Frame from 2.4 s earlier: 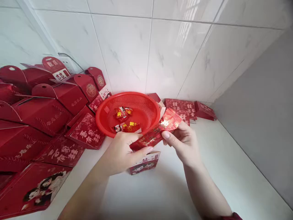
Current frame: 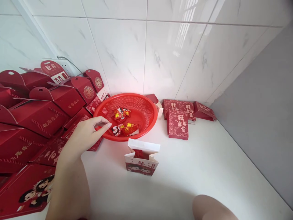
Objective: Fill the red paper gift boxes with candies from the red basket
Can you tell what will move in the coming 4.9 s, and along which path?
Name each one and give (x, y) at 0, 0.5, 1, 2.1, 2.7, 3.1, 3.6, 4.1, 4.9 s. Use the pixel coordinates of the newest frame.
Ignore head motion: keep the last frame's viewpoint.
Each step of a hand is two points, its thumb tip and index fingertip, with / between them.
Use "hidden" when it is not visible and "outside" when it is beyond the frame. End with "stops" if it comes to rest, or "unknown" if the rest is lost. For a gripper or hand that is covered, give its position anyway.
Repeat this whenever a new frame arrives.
red candy packet: (125, 130) (129, 128) (127, 117) (141, 131) (141, 132) (143, 130) (143, 136) (145, 138) (141, 139)
left hand: (111, 125)/(110, 126) (126, 132)/(125, 130) (126, 117)/(123, 120) (136, 133)/(137, 137) (133, 130)/(133, 133) (137, 133)/(138, 132) (139, 136)/(136, 140) (141, 139)/(140, 137) (137, 138)/(138, 137)

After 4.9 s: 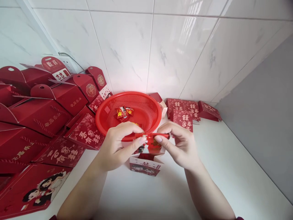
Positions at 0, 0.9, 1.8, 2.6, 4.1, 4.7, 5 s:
white and red gift box with cartoon couple: (146, 164) (157, 164) (151, 155) (165, 165) (157, 156) (157, 165) (158, 165)
red candy packet: (149, 142) (196, 158) (195, 153) (170, 153) (161, 143) (158, 158) (158, 157)
left hand: (145, 141)/(146, 140) (165, 172)/(161, 155) (151, 158)/(155, 150) (159, 164)/(164, 169) (147, 148)/(149, 152) (148, 165)/(157, 150) (148, 177)/(158, 152)
right hand: (157, 138)/(159, 142) (208, 157)/(212, 161) (207, 149)/(210, 155) (187, 155)/(185, 154) (186, 142)/(172, 142) (175, 153)/(167, 154) (182, 149)/(173, 147)

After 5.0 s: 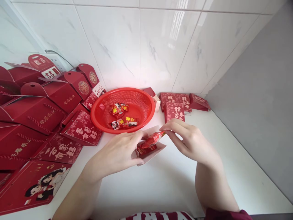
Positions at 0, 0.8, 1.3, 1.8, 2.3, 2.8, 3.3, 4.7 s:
white and red gift box with cartoon couple: (150, 149) (147, 150) (149, 150) (151, 167) (146, 196) outside (55, 180) (70, 157)
left hand: (143, 160)/(150, 138) (140, 148)/(151, 134) (143, 143)/(146, 130) (141, 149)/(141, 155) (139, 158)/(130, 169) (110, 187)/(116, 185) (51, 173)/(50, 164) (162, 154)/(167, 141)
right hand: (170, 132)/(162, 131) (155, 138)/(152, 140) (156, 141)/(149, 123) (150, 151)/(148, 150) (144, 156)/(143, 159) (122, 182)/(111, 173) (143, 165)/(133, 161) (163, 121)/(174, 109)

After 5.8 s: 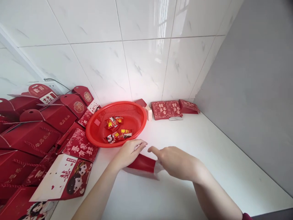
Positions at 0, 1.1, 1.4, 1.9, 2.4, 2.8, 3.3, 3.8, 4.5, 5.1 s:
red floral gift box: (143, 164) (149, 159) (149, 159) (151, 159) (146, 158) (144, 159) (141, 160) (137, 163) (134, 164) (134, 159)
red candy packet: (125, 133) (125, 133) (125, 133) (125, 133) (125, 133) (125, 133) (125, 133) (125, 133) (135, 113) (132, 127)
left hand: (147, 143)/(150, 146) (146, 151)/(140, 156) (141, 149)/(141, 154) (144, 149)/(148, 151) (146, 166)/(143, 150) (138, 154)/(128, 166) (132, 163)/(137, 161) (124, 169)/(130, 163) (134, 158)/(135, 158) (128, 136)/(129, 137)
right hand: (169, 163)/(153, 157) (152, 148)/(154, 157) (151, 146)/(154, 155) (159, 143)/(160, 152) (154, 156)/(151, 155) (158, 154)/(148, 153) (150, 142)/(148, 144) (123, 138)/(124, 133) (128, 118)/(131, 112) (126, 129)/(125, 128)

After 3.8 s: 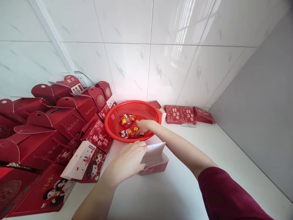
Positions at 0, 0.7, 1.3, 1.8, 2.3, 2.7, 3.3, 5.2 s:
red floral gift box: (154, 159) (154, 160) (155, 155) (155, 155) (155, 155) (156, 156) (163, 151) (162, 149)
red candy packet: (137, 131) (153, 112) (152, 124) (149, 125) (153, 122) (185, 116) (218, 121) (166, 148)
left hand: (142, 163)/(147, 159) (154, 155)/(154, 155) (150, 132)/(150, 134) (148, 133)/(147, 134) (149, 132)/(148, 135) (154, 156)/(153, 154) (155, 156)/(168, 144) unknown
right hand: (138, 135)/(138, 130) (149, 116)/(151, 111) (151, 125)/(147, 125) (152, 124)/(149, 128) (152, 128)/(150, 126) (178, 123)/(181, 119) (196, 123)/(201, 121) (178, 144)/(173, 141)

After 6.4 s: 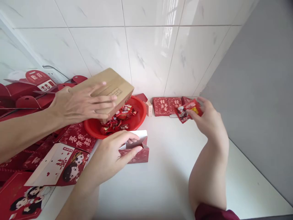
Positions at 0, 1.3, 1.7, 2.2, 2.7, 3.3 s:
red floral gift box: (137, 149) (130, 147) (134, 155) (133, 155) (136, 156) (137, 155)
red candy packet: (189, 111) (144, 148) (131, 149) (132, 152) hidden hidden
left hand: (138, 146)/(138, 141) (132, 158)/(130, 148) (130, 161)/(131, 147) (133, 157)/(135, 143) (130, 157)/(140, 140) (131, 149)/(124, 155)
right hand: (187, 110)/(197, 98) (143, 146)/(136, 137) (138, 146)/(137, 148) (134, 149)/(134, 155) (143, 165)/(135, 133) (146, 144)/(142, 147)

